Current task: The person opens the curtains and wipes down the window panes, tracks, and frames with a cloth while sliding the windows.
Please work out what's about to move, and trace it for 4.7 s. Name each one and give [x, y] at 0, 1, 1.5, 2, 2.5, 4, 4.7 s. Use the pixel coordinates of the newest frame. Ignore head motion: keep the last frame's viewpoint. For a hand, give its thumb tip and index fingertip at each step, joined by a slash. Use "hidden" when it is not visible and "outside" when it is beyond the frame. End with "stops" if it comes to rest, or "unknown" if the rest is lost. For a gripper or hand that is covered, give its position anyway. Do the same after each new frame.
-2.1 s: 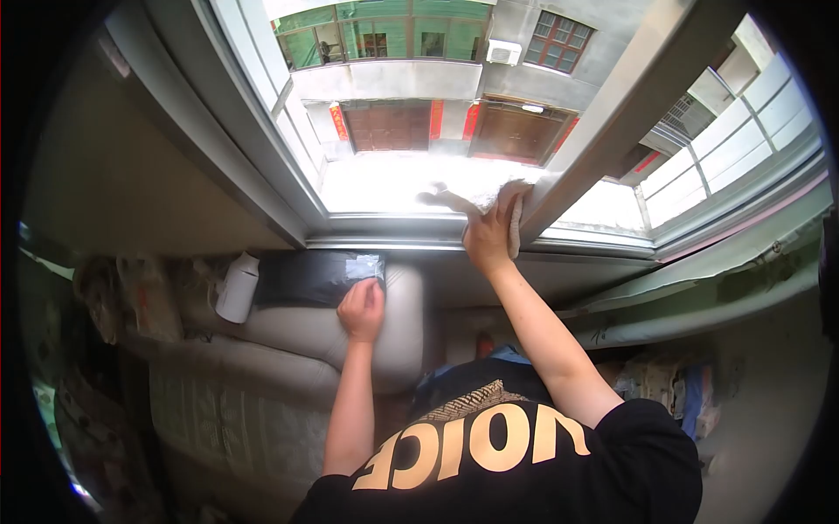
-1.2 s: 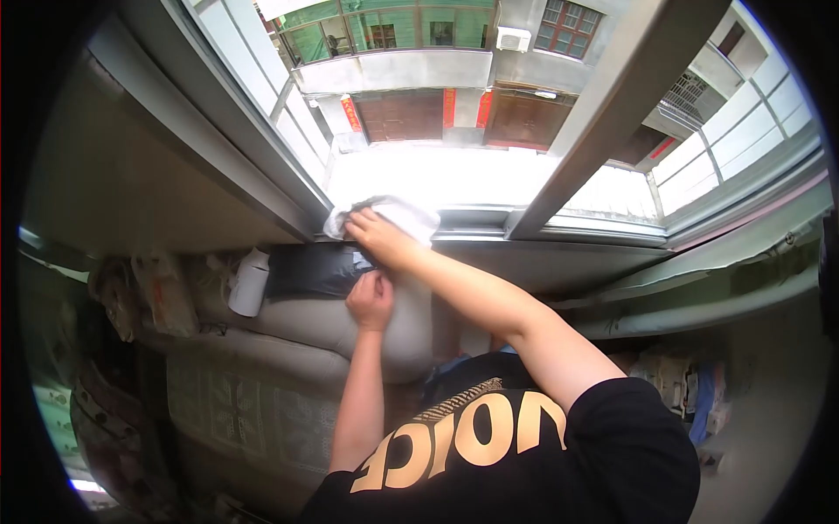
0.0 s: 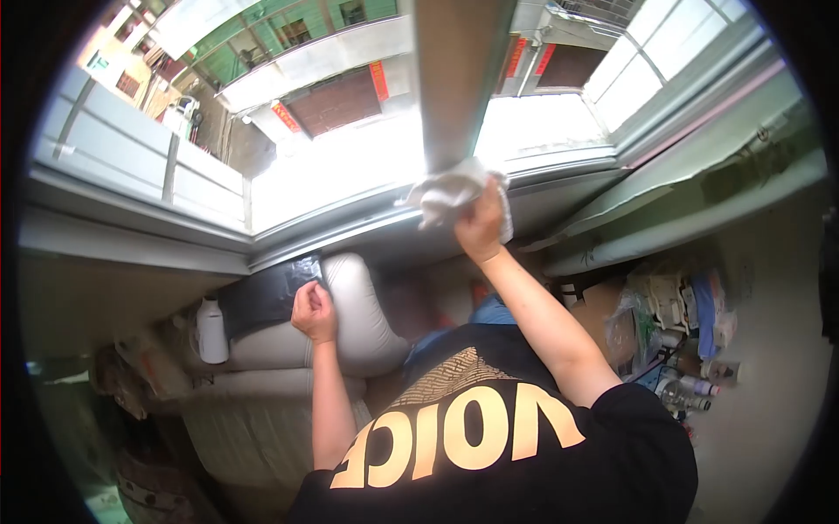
white cleaning cloth: [456, 194] [599, 159] [760, 63] [550, 174] hidden [712, 41] [583, 145]
left hand: [316, 286]/[316, 284] [313, 283]/[311, 282] [416, 163]/[391, 127] [477, 149]/[401, 99] [453, 145]/[374, 128] [454, 145]/[387, 132] [452, 150]/[392, 130]
right hand: [463, 199]/[463, 177] [606, 154]/[617, 142] unknown

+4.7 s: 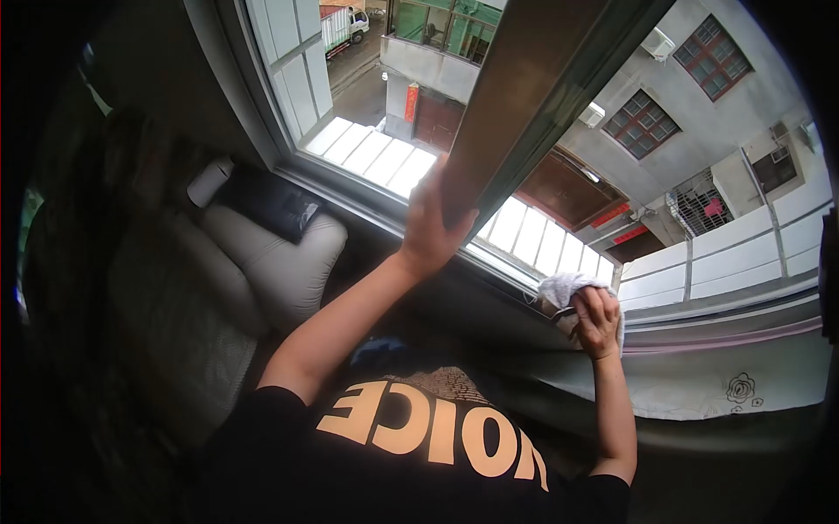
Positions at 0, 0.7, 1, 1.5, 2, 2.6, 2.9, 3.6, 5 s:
white cleaning cloth: [574, 295] [586, 157] [487, 267] [655, 262] [766, 319] [595, 329] [713, 315] hidden hidden
left hand: [467, 212]/[436, 159] [328, 299]/[329, 281] [320, 307]/[321, 292] [312, 306]/[314, 291] [392, 304]/[403, 287] [456, 226]/[447, 156] [460, 228]/[455, 158] unknown
right hand: [578, 311]/[575, 297] [565, 178]/[562, 150] [470, 272]/[474, 255] [658, 280]/[665, 260] unknown

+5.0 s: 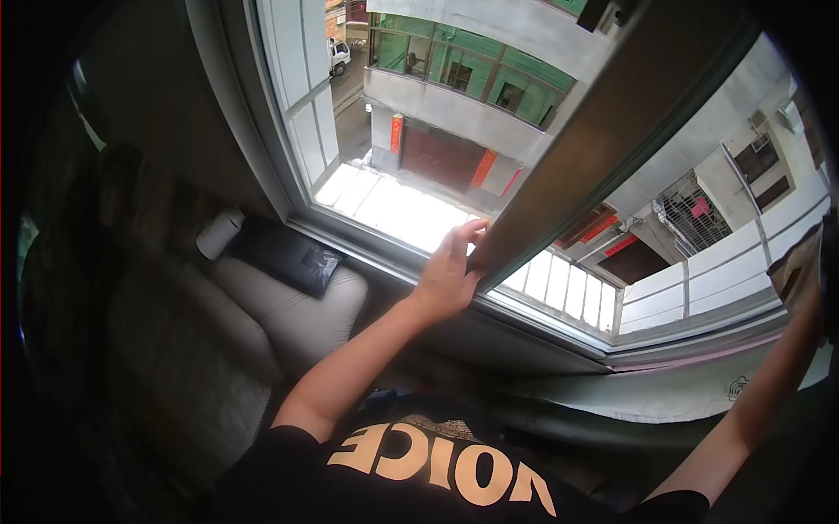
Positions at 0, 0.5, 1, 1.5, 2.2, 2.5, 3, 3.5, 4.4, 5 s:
white cleaning cloth: [802, 269] [657, 201] [552, 341] [714, 305] [587, 268] [512, 251] [448, 209] [446, 150] [319, 182] [408, 113]
left hand: [478, 269]/[479, 221] [477, 270]/[482, 222] [479, 271]/[482, 224] [479, 272]/[482, 224] [480, 273]/[484, 227] [430, 298]/[432, 263] [322, 284]/[320, 276] stops

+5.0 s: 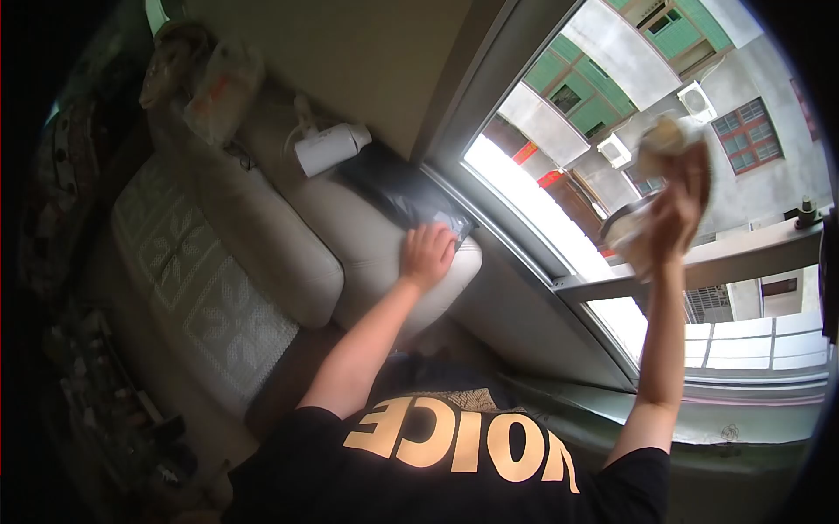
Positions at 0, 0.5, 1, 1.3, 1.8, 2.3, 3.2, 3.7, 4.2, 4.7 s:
white cleaning cloth: [666, 170] [615, 48] [479, 157] [482, 166] [673, 205] [616, 243] [556, 331] [577, 334] [626, 378] [653, 392]
sliding window pane with latch: [741, 314] [741, 314] [741, 314] [741, 314] [741, 314] [741, 314] [741, 314] [741, 314] [741, 314] [726, 325]
left hand: [452, 244]/[453, 240] [451, 245]/[453, 240] [451, 245]/[452, 240] [451, 246]/[453, 241] [453, 244]/[455, 238] [453, 245]/[456, 240] [453, 244]/[454, 240] [453, 243]/[454, 237] [515, 270]/[520, 260] [614, 297]/[620, 269]
right hand: [675, 183]/[675, 144] [612, 41]/outside [472, 171]/[450, 156] [475, 190]/[463, 181] [671, 217]/[680, 181] [616, 256]/[634, 229] [565, 341]/[583, 317] [581, 342]/[587, 329] [631, 390]/[638, 380] [665, 401]/[673, 397]

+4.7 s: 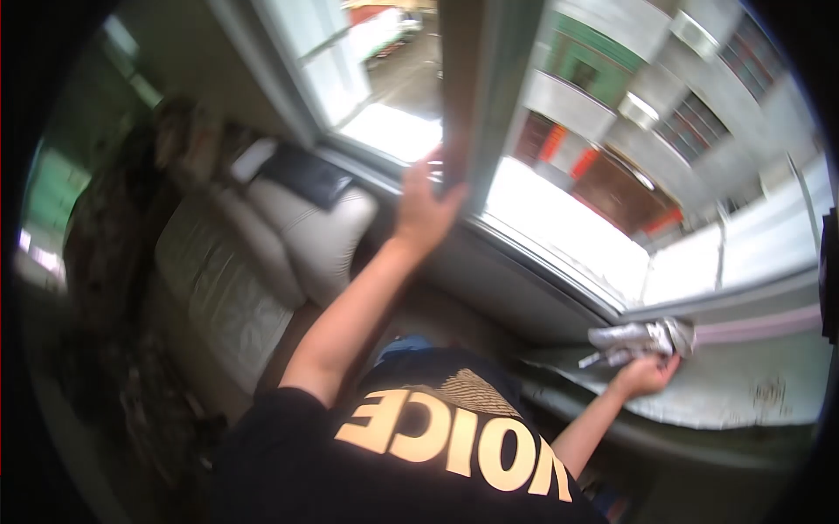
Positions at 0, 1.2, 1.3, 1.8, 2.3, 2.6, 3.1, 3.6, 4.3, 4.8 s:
white cleaning cloth: [642, 341] [653, 332] [679, 338] [778, 323] [637, 329] [606, 344] [558, 336] [652, 382] [618, 354] [564, 296]
sliding window pane with latch: [642, 144] [608, 64] [586, 52] [538, 65] [518, 98] [514, 101] [508, 90] [502, 85] [542, 130] [550, 84]
left hand: [463, 188]/[439, 149] [426, 167]/[395, 135] [416, 163]/[388, 131] [388, 144]/[361, 121] [388, 145]/[359, 120] [388, 143]/[362, 119] [384, 141]/[356, 117] [380, 139]/[351, 116] [373, 148]/[336, 121] [381, 372]/[373, 360]
right hand: [663, 352]/[679, 347] [671, 332]/[678, 322] [698, 340]/[711, 332] [792, 331]/[806, 327] [655, 331]/[663, 312] [632, 332]/[639, 320] [588, 306]/[593, 301] [674, 383]/[677, 381] [626, 350]/[634, 346] [575, 292]/[580, 287]

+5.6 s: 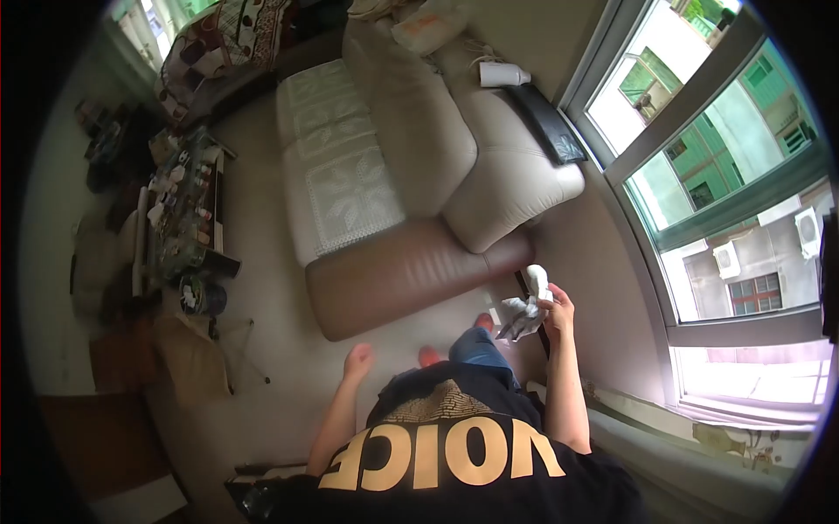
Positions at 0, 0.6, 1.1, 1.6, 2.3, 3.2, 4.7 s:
white cleaning cloth: [523, 305] [532, 182] [520, 186] [608, 10] [574, 78] [433, 151] [226, 399]
left hand: [373, 357]/[371, 348] [358, 386]/[357, 381] [365, 316]/[361, 310] [359, 342]/[355, 338] [382, 339]/[377, 335] [372, 308]/[366, 303] [237, 408]/[236, 400]
right hand: [538, 301]/[545, 285] [529, 193]/[539, 173] [523, 197]/[518, 180] [619, 11]/[633, 2] [573, 72]/[590, 66] [432, 147]/[429, 131] [219, 410]/[207, 396]

